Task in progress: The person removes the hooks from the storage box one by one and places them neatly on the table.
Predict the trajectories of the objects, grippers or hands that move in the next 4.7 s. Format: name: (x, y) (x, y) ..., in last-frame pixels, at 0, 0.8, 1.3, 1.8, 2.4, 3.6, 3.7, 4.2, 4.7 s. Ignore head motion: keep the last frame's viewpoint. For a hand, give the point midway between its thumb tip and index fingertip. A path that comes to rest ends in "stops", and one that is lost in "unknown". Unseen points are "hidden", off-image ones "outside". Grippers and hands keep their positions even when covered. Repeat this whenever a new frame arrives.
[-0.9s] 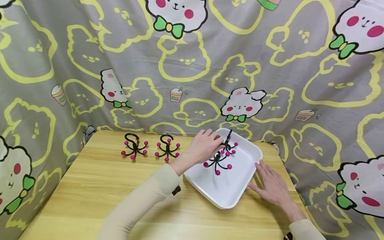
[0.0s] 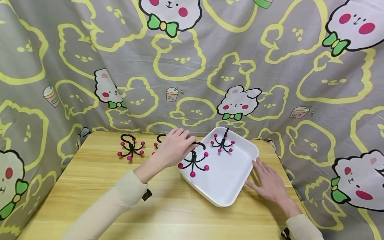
black hook with pink ball tips: (194, 159) (176, 166) (167, 175) (157, 180) (141, 182) (122, 181) stops
left hand: (195, 145) (176, 153) (167, 163) (153, 168) (134, 170) (114, 171) (114, 170) (111, 170) (115, 169)

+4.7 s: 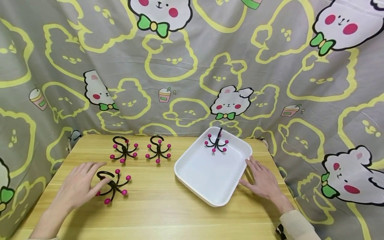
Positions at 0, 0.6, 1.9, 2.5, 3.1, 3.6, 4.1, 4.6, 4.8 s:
left hand: (107, 172) (132, 166) (191, 157) (207, 149) (216, 141) (219, 135) stops

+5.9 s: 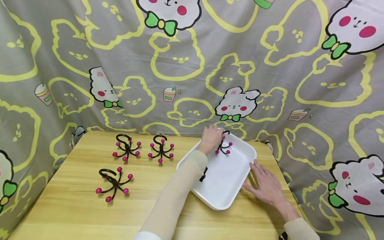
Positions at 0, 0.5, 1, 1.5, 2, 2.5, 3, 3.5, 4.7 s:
black hook with pink ball tips: (221, 143) (222, 145) (219, 145) (217, 146) (217, 145) (216, 146) (215, 149) (213, 153) (195, 160)
left hand: (223, 135) (225, 135) (224, 135) (222, 135) (222, 134) (222, 134) (221, 137) (217, 142) (197, 148)

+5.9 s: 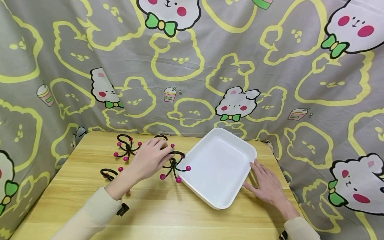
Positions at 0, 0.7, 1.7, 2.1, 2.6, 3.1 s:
black hook with pink ball tips: (175, 167) (164, 172) (159, 180) (160, 181) stops
left hand: (172, 155) (162, 162) (156, 170) stops

